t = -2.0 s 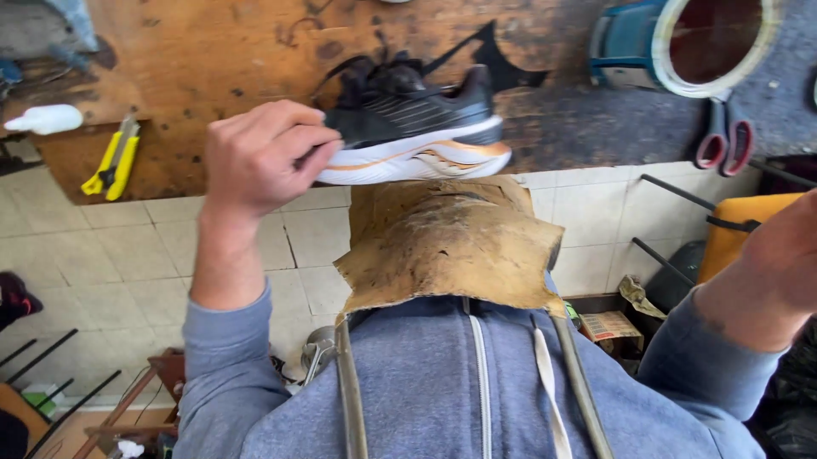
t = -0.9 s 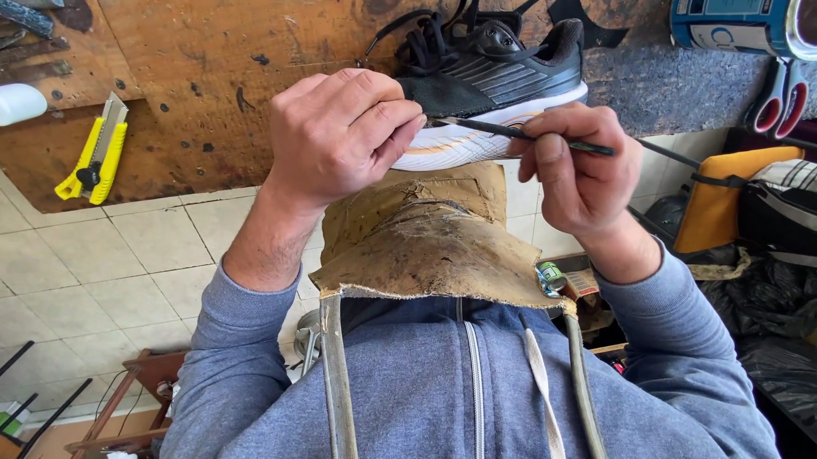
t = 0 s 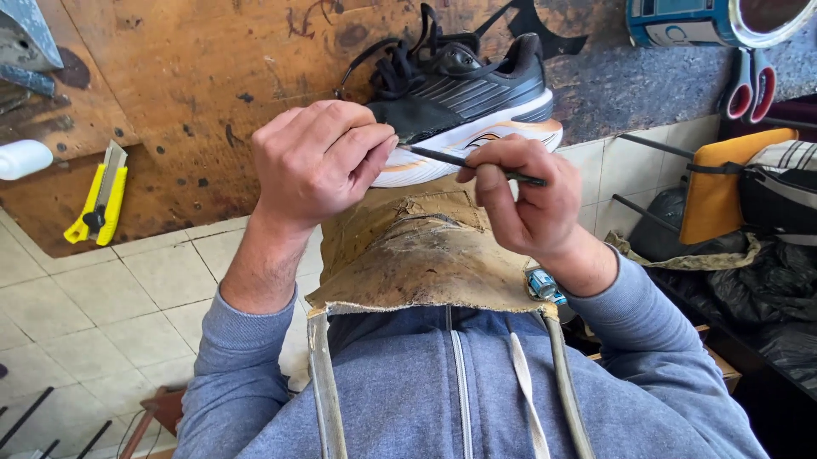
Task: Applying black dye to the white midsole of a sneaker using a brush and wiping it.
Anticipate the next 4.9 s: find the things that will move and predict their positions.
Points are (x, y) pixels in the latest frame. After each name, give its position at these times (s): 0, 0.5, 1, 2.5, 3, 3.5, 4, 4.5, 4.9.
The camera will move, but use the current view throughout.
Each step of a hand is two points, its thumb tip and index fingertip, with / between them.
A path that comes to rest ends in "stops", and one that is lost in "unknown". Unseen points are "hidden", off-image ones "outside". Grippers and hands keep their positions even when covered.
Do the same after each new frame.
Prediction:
thin dark green paintbrush: (470, 163) (473, 165) (495, 144) (534, 132) (528, 160) (508, 171) (509, 182) (509, 187) (485, 171)
right hand: (491, 161)/(478, 160) (491, 165)/(479, 162) (514, 139)/(503, 138) (547, 120)/(540, 127) (545, 154)/(530, 159) (526, 175)/(515, 175) (524, 196)/(508, 191) (523, 210)/(507, 204) (501, 177)/(484, 181)

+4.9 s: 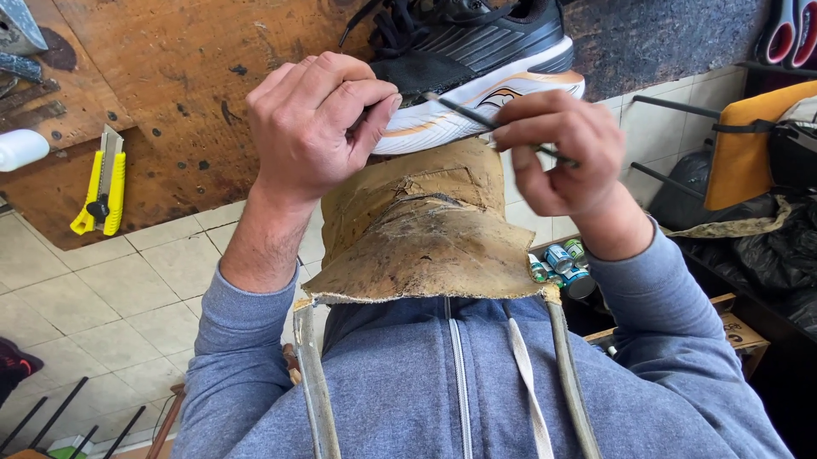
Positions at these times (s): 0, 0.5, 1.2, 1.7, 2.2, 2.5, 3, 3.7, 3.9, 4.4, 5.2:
black sneaker with white sole: (440, 73) (445, 72) (456, 74) (453, 71) (450, 70) (455, 71) (452, 76) (475, 87) (453, 83) (420, 74) (604, 192)
thin dark green paintbrush: (500, 129) (509, 102) (491, 115) (504, 101) (522, 95) (530, 82) (564, 90) (800, 168) (812, 165) outside outside
left hand: (395, 89)/(387, 94) (398, 91)/(392, 91) (401, 91)/(391, 92) (400, 93)/(391, 94) (400, 94)/(394, 95) (403, 102)/(396, 100) (403, 113)/(399, 108) (369, 126)/(341, 61) (345, 137)/(286, 85) (325, 138)/(282, 108) (591, 143)/outside
right hand: (519, 135)/(500, 141) (528, 97)/(511, 109) (513, 111)/(493, 121) (526, 102)/(504, 111) (547, 84)/(527, 103) (547, 77)/(529, 93) (576, 82)/(559, 103) outside outside outside (805, 190)/(774, 146)

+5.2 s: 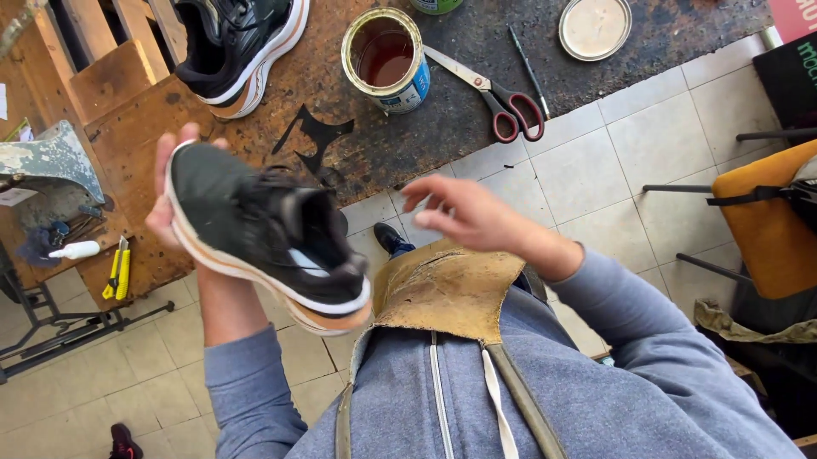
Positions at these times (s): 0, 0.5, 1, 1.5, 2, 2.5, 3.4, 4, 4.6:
black sneaker with white sole: (266, 232) (356, 216) (352, 229) (346, 227) (349, 235) (338, 242) hidden hidden hidden
left hand: (161, 196)/(171, 139) (284, 156)/(288, 103) (292, 175)/(299, 126) (301, 242)/(292, 181) (350, 256)/(304, 215) (330, 269)/(285, 215) (279, 263)/(286, 258) (62, 364)/(89, 360) (309, 249)/(273, 233)
right hand: (413, 220)/(402, 195) (431, 242)/(449, 255) unknown

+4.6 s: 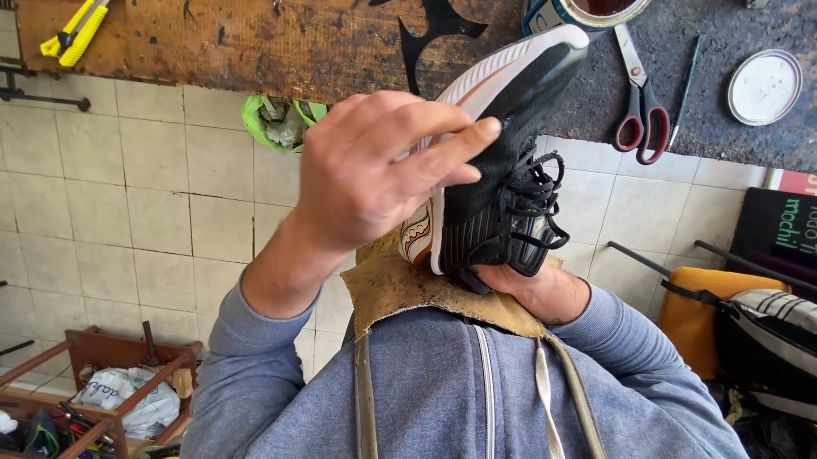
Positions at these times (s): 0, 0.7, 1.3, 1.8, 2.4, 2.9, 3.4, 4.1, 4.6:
black sneaker with white sole: hidden hidden (500, 156) (496, 149) (492, 156) (490, 167) (497, 170) (533, 144) (562, 145)
left hand: (491, 167)/(492, 125) (155, 56)/(186, 65) (499, 297)/(524, 248) (507, 286)/(503, 212) (511, 276)/(488, 202) (469, 207)/(444, 135) (467, 187)/(434, 116) (536, 241)/(511, 144) (561, 244)/(513, 124)

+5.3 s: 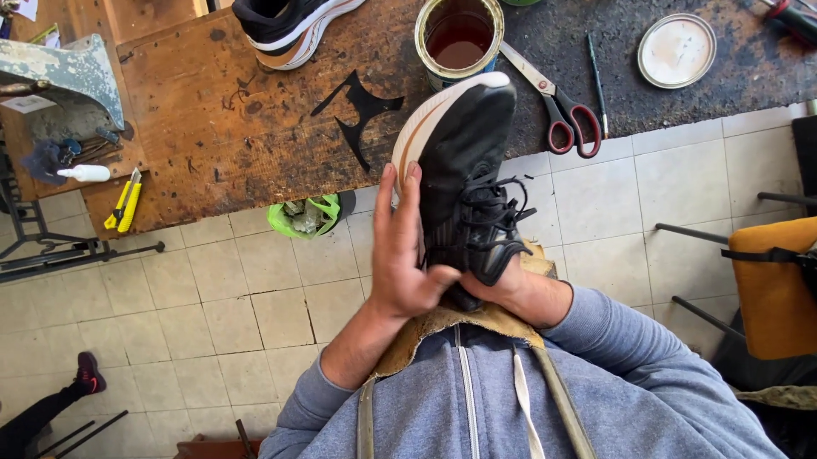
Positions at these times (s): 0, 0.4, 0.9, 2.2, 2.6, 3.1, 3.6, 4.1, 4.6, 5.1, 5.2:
black sneaker with white sole: (457, 185) (460, 193) (469, 192) (488, 190) (485, 190) (490, 185) (492, 187) (492, 185) (483, 189) stops
left hand: (456, 281)/(407, 176) (425, 184)/(409, 128) (447, 186)/(435, 152) (449, 175)/(441, 129) (451, 169)/(443, 139) (487, 176)/(450, 136) (473, 155)/(453, 144) (486, 171)/(455, 142) (446, 175)/(438, 151) (459, 165)/(450, 149) (455, 166)/(447, 149)

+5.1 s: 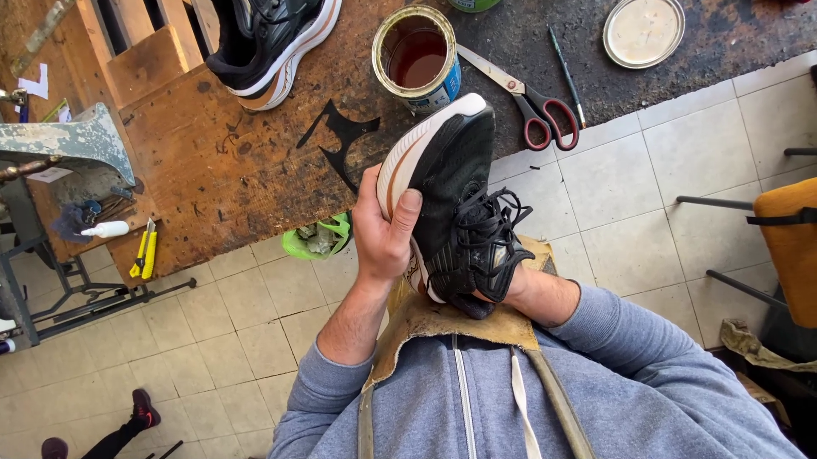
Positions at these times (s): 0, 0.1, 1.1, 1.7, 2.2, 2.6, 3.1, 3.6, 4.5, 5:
left hand: (414, 191)/(408, 174) (410, 192)/(405, 175) (409, 189)/(407, 170) (409, 201)/(407, 164) (417, 173)/(414, 151) (416, 169)/(419, 146) (416, 181)/(417, 161) (420, 166)/(412, 150) (421, 189)/(410, 162) (428, 196)/(415, 168)

